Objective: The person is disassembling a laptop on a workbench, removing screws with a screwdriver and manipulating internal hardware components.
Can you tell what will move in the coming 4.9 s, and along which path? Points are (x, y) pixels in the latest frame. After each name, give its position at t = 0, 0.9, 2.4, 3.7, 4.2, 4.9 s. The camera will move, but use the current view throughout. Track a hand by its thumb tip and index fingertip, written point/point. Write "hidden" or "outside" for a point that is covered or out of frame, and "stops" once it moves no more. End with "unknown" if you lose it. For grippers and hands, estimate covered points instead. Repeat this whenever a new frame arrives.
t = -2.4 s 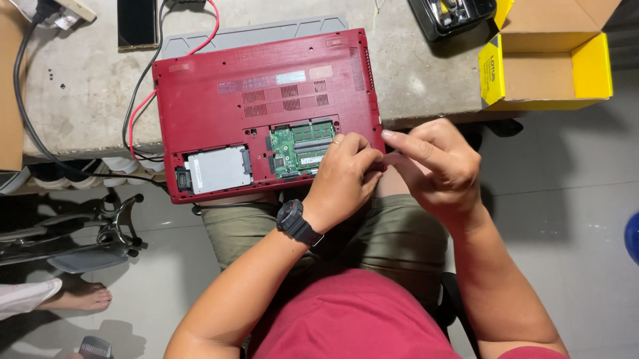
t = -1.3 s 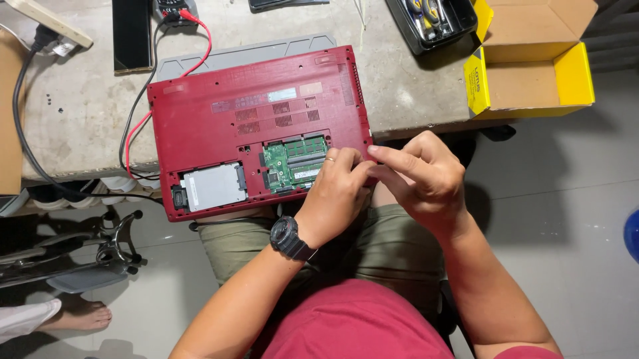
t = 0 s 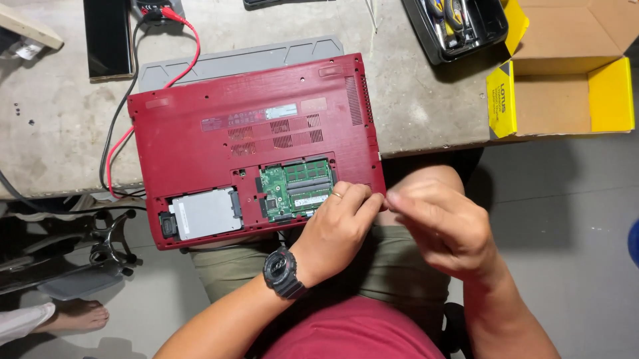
black-handled precision screwdriver: hidden (417, 197) (242, 135) (216, 124) (218, 128) (227, 125)
left hand: (370, 205)/(377, 200) (366, 212)/(379, 201) (251, 178)/(223, 144) (51, 120)/(50, 108) (39, 115)/(37, 98) (41, 117)/(31, 91)
right hand: (395, 221)/(384, 200) (406, 207)/(425, 161) (245, 140)/(219, 114) (212, 131)/(198, 112) (230, 130)/(200, 117) (230, 131)/(208, 125)

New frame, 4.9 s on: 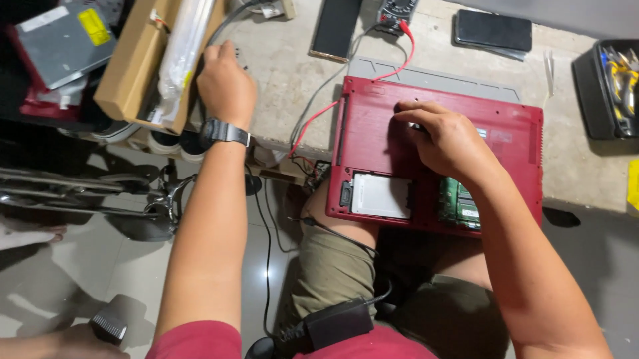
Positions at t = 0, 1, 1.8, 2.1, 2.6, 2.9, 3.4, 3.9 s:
black-handled precision screwdriver: (417, 127) (513, 156) (457, 141) (454, 140) (518, 154) (544, 176) (595, 188) (516, 189)
left hand: (228, 66)/(230, 42) (223, 65)/(226, 53) (224, 64)/(232, 51) (241, 69)/(243, 64) (229, 61)/(232, 67) (286, 90)/(285, 94) (381, 150)/(381, 146) (411, 180)/(412, 169)
right hand: (418, 133)/(396, 121) (488, 154)/(475, 137) (432, 143)/(412, 128) (426, 139)/(410, 125) (517, 152)/(504, 130) (560, 169)/(559, 151) (628, 183)/(626, 173) (526, 186)/(536, 172)

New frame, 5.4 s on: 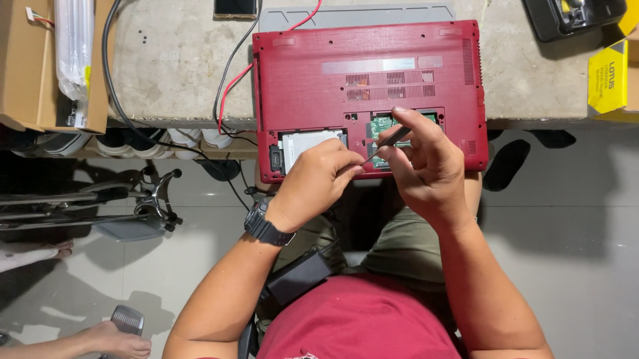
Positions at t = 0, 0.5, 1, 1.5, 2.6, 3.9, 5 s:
black-handled precision screwdriver: (386, 143) (382, 148) (377, 150) (374, 150) (412, 138) (415, 150) (384, 160)
left hand: (358, 165)/(363, 164) (352, 170)/(362, 169) (350, 170)/(360, 167) (350, 175)/(354, 170) (348, 159)/(352, 165) (353, 158)/(357, 164) (344, 185)/(353, 167)
right hand: (384, 146)/(399, 108) (381, 149)/(393, 116) (375, 152)/(384, 121) (375, 151)/(380, 119) (413, 140)/(457, 102) (412, 153)/(451, 135) (381, 158)/(388, 135)

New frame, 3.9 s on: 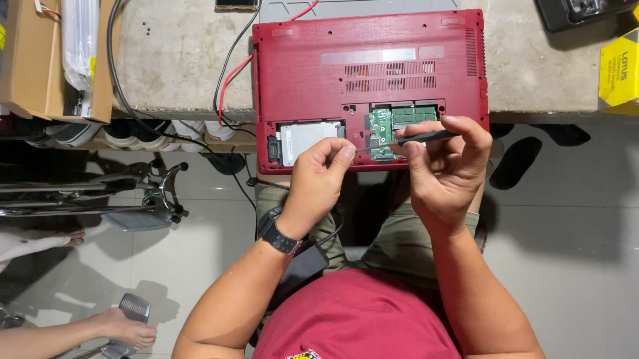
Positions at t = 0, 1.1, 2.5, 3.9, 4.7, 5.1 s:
black-handled precision screwdriver: (411, 140) (381, 150) (349, 151) (349, 151) (507, 144) (495, 150)
left hand: (351, 149)/(355, 155) (343, 177)/(352, 159) (343, 161)/(348, 153) (341, 157)/(342, 157) (427, 166)/(431, 164) (430, 169)/(430, 166)
right hand: (409, 143)/(447, 124) (378, 148)/(385, 125) (353, 147)/(344, 125) (355, 148)/(341, 129) (497, 150)/(552, 110) (479, 157)/(525, 120)

